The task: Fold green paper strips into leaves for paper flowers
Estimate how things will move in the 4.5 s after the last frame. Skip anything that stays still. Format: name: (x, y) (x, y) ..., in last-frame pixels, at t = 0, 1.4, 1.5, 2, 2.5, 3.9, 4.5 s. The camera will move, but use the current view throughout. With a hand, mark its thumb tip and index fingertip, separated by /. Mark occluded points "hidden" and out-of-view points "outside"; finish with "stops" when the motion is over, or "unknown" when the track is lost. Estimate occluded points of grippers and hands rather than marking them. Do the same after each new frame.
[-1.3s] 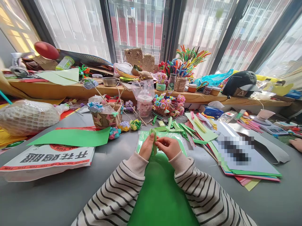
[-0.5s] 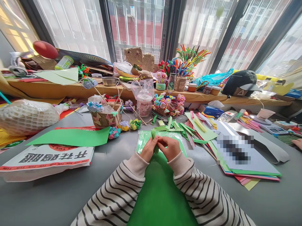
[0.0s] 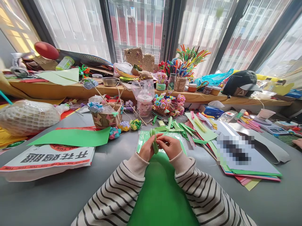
bunch of light green folded paper leaves: (154, 143) (149, 141) (146, 139) (146, 141) (147, 141) (154, 141) (154, 139)
left hand: (155, 135)/(163, 134) (149, 132)/(155, 134) (146, 131)/(151, 134) (147, 132)/(151, 135) (149, 132)/(153, 135) (155, 134)/(160, 135) (157, 135)/(161, 137)
right hand: (157, 141)/(155, 141) (154, 147)/(153, 147) (157, 144)/(157, 145) (177, 135)/(172, 133) (161, 139)/(161, 134) (157, 142)/(154, 139) (157, 141)/(154, 140)

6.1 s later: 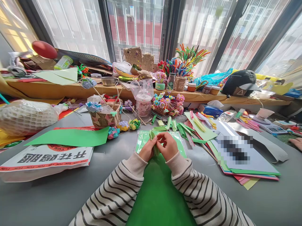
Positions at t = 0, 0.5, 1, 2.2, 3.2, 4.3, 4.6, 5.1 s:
left hand: (158, 137)/(161, 136) (157, 137)/(163, 135) (159, 137)/(162, 135) (165, 144)/(163, 146) (157, 139)/(158, 137) stops
right hand: (158, 141)/(157, 138) (158, 139)/(158, 140) (158, 139)/(158, 140) (162, 134)/(162, 133) (162, 135)/(164, 135) (163, 136)/(163, 135) (162, 138)/(162, 136) (163, 135)/(163, 136)

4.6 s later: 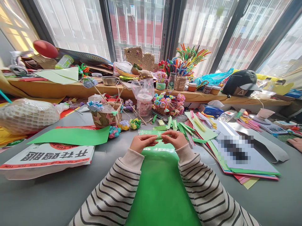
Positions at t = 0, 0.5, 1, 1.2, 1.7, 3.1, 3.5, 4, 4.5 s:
left hand: (157, 139)/(157, 136) (158, 140)/(157, 135) (157, 138)/(157, 136) (156, 137)/(157, 136) (156, 138)/(157, 136) (160, 142)/(161, 140) (158, 140)/(160, 139) (152, 141)/(155, 142) (153, 142)/(153, 144)
right hand: (162, 137)/(162, 136) (163, 135)/(164, 135) (161, 137)/(161, 136) (161, 138)/(161, 136) (162, 139)/(160, 136) (161, 137)/(161, 135) (162, 136)/(162, 132) (160, 141)/(159, 140) (159, 139)/(160, 143)

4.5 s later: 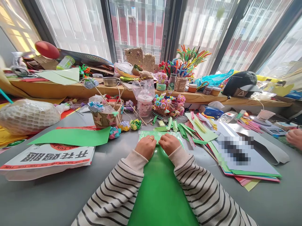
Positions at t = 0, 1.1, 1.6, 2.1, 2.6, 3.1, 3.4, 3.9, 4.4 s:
bunch of light green folded paper leaves: (157, 144) (149, 133) (148, 133) (143, 133) (143, 134) (144, 135) (147, 138) stops
bunch of dark green folded paper strips: hidden (174, 125) (173, 125) (156, 124) (148, 128) (151, 134) (154, 138) (152, 138) (151, 140)
light green folded paper strip: hidden hidden (173, 125) (159, 128) (156, 130) (158, 138) stops
left hand: (154, 143)/(153, 145) (148, 134)/(151, 136) (149, 134)/(150, 139) (153, 133)/(152, 132) (152, 134)/(150, 137) (151, 136)/(146, 141) (154, 140)/(147, 145) stops
right hand: (159, 140)/(160, 144) (178, 127)/(178, 126) (176, 125)/(177, 127) (162, 130)/(162, 132) (158, 135)/(158, 136) (160, 134)/(159, 137) (155, 138)/(156, 139) (167, 130)/(167, 134) (183, 132)/(184, 133)

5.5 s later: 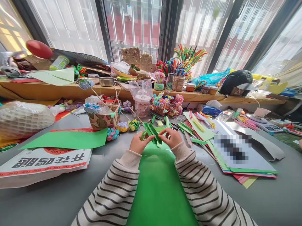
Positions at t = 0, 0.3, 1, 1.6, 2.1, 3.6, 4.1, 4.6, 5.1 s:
left hand: (154, 136)/(151, 138) (153, 137)/(151, 137) (155, 138)/(151, 142) (153, 137)/(146, 144) (155, 138)/(149, 145) (155, 137)/(156, 139) (157, 137)/(155, 137) (156, 137)/(156, 138) (156, 138)/(157, 139)
right hand: (159, 136)/(160, 136) (157, 136)/(158, 136) (158, 134)/(157, 133) (159, 133)/(159, 133) (157, 134)/(158, 136) (159, 132)/(159, 133) (157, 134)/(157, 135) (157, 135)/(158, 135) (156, 136)/(154, 134)

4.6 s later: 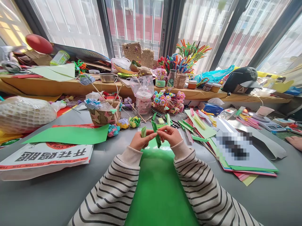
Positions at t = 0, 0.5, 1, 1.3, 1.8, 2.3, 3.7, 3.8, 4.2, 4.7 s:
bunch of light green folded paper leaves: (144, 132) (144, 132) (141, 130) (136, 129) (136, 128) (137, 129) (143, 133) stops
bunch of dark green folded paper strips: (157, 134) (157, 134) (153, 133) (149, 130) (148, 129) (148, 129) (155, 131) (155, 131) (155, 133) (153, 133)
left hand: (157, 134)/(157, 135) (157, 134)/(157, 136) (154, 131)/(154, 134) (150, 128)/(151, 129) (148, 128)/(150, 128) (149, 128)/(150, 128) (156, 133)/(154, 131) (157, 133)/(155, 132) (157, 135)/(156, 134) (156, 133)/(156, 134)
right hand: (157, 132)/(159, 132) (157, 133)/(155, 130) (155, 134)/(152, 130) (170, 124)/(168, 122) (169, 133)/(169, 134) (167, 135)/(169, 135) (157, 133)/(158, 133) (157, 134)/(158, 134) (156, 135)/(160, 135) (156, 135)/(158, 132)

